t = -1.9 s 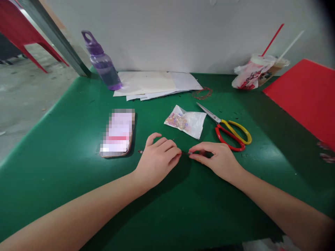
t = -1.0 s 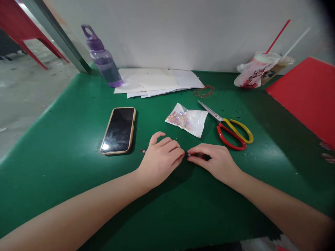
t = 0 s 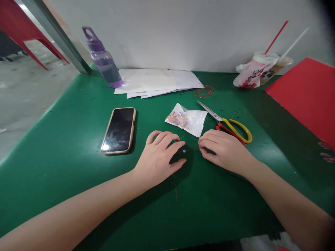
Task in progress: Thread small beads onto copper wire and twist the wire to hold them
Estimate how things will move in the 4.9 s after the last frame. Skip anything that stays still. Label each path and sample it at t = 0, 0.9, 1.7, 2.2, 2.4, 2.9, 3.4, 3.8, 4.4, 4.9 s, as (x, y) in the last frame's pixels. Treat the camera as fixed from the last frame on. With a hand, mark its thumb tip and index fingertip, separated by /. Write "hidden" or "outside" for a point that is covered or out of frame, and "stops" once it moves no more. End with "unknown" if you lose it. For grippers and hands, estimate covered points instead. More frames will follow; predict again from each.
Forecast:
copper wire strung with small beads: (184, 151) (176, 151) (180, 156) (179, 157) (178, 157) (179, 157) (177, 156) (177, 160) (176, 162) (176, 163)
left hand: (183, 156)/(185, 145) (163, 151)/(166, 149) (176, 158)/(177, 158) (176, 160)/(176, 156) (176, 159)/(177, 157) (176, 159)/(176, 158) (175, 160)/(176, 154) (175, 161)/(176, 161) (175, 163)/(176, 165) (175, 164)/(176, 165)
right hand: (204, 148)/(202, 150) (193, 154)/(190, 152) (189, 158)/(185, 160) (187, 157)/(185, 157) (187, 158)/(185, 159) (186, 158)/(188, 161) (186, 159)/(185, 158) (184, 163)/(183, 164) (188, 166)/(186, 169) (189, 167)/(186, 169)

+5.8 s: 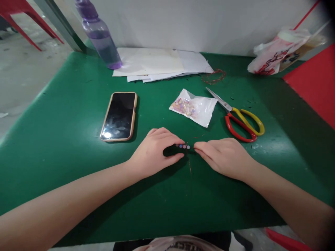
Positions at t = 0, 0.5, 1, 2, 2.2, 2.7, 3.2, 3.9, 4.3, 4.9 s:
copper wire strung with small beads: (185, 147) (188, 151) (189, 154) (188, 155) (186, 152) (185, 155) (185, 155) (185, 156) (186, 159) (188, 162)
left hand: (181, 154)/(185, 145) (185, 152)/(185, 150) (187, 156)/(187, 155) (189, 158)/(191, 154) (186, 154)/(188, 153) (184, 155)/(185, 157) (183, 156)/(185, 158) (182, 155)/(186, 156) (184, 160)/(187, 160) (185, 163)/(187, 164)
right hand: (200, 151)/(197, 148) (195, 154)/(194, 153) (195, 156)/(195, 158) (196, 159)/(193, 158) (194, 156)/(193, 152) (193, 156)/(191, 154) (196, 157)/(195, 159) (202, 164)/(194, 169) (202, 171)/(196, 171) (199, 166)/(196, 167)

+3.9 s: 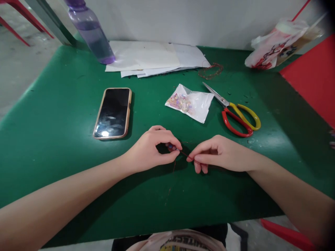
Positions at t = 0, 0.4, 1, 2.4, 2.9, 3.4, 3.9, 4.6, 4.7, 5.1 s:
copper wire strung with small beads: (181, 152) (181, 155) (184, 158) (187, 157) (187, 159) (188, 157) (187, 155) (186, 157) (186, 155) (188, 153)
left hand: (177, 151)/(181, 152) (179, 156)/(182, 156) (180, 159)/(183, 160) (185, 162)/(187, 157) (186, 163)/(187, 159) (187, 162)/(187, 159) (186, 159)/(186, 156) (187, 160)/(186, 157) (187, 160)/(186, 155) (188, 160)/(189, 155)
right hand: (198, 160)/(190, 164) (197, 167)/(191, 167) (195, 162)/(192, 163) (196, 163)/(196, 165) (199, 164)/(186, 155) (193, 162)/(191, 161) (193, 159)/(192, 160) (193, 163)/(186, 155) (193, 161)/(188, 154) (195, 158)/(195, 153)

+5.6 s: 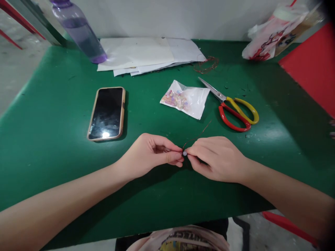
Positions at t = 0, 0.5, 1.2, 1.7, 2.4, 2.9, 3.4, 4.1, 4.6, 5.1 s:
copper wire strung with small beads: (184, 153) (184, 155) (184, 159) (184, 164) (187, 173) (186, 179) (187, 178) (191, 180) (187, 176) (179, 149)
left hand: (181, 156)/(183, 152) (182, 158)/(183, 155) (185, 167)/(182, 162) (185, 172)/(184, 169) (188, 184)/(188, 179) (184, 195)/(187, 186) (188, 158)/(191, 183) (194, 181)/(187, 202) (189, 176)/(183, 197) (179, 150)/(179, 166)
right hand: (191, 157)/(190, 158) (190, 158)/(193, 164) (191, 165)/(187, 164) (193, 171)/(189, 172) (192, 177)/(224, 179) (194, 185)/(230, 189) (196, 180)/(231, 189) (195, 188)/(231, 191) (195, 173)/(229, 174) (195, 160)/(190, 151)

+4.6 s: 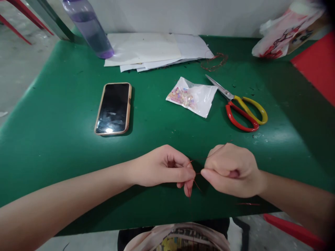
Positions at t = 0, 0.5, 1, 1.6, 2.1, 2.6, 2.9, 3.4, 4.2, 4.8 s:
copper wire strung with small beads: (196, 174) (186, 147) (189, 155) (196, 165) (196, 164) (189, 159) (187, 153) (186, 152) (187, 165) (189, 172)
left hand: (197, 174)/(191, 194) (186, 148)/(186, 164) (189, 157)/(183, 172) (196, 165)/(194, 173) (195, 165)/(194, 174) (188, 161)/(183, 169) (183, 158)/(182, 163) (182, 159)/(181, 164) (186, 171)/(185, 176) (193, 181)/(191, 184)
right hand: (204, 172)/(240, 174) (204, 159)/(200, 149) (192, 164)/(198, 171) (196, 169)/(215, 179) (203, 170)/(229, 179) (203, 164)/(236, 174) (205, 156)/(234, 169) (204, 146)/(203, 148) (193, 168)/(205, 174) (197, 178)/(215, 187)

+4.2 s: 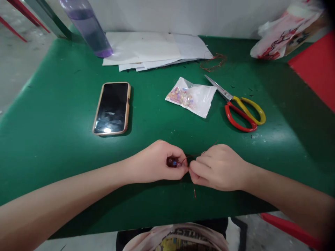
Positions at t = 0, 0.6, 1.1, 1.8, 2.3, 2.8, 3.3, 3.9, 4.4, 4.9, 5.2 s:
copper wire strung with small beads: (186, 165) (189, 172) (190, 169) (188, 165) (188, 145) (188, 146) (189, 152) stops
left hand: (186, 171)/(184, 175) (192, 181)/(191, 184) (192, 175)/(190, 184) (188, 167)/(188, 174) (188, 150)/(189, 157) (189, 150)/(190, 157) (189, 155)/(189, 163) (190, 151)/(189, 160) (189, 150)/(188, 157) (190, 154)/(187, 162) (190, 151)/(186, 159)
right hand: (193, 168)/(204, 174) (197, 178)/(215, 187) (198, 176)/(213, 186) (196, 159)/(205, 158) (199, 155)/(200, 150) (196, 152)/(194, 155) (191, 156)/(199, 164) (192, 157)/(213, 170) (191, 159)/(204, 167) (186, 173)/(199, 175) (188, 177)/(201, 174)

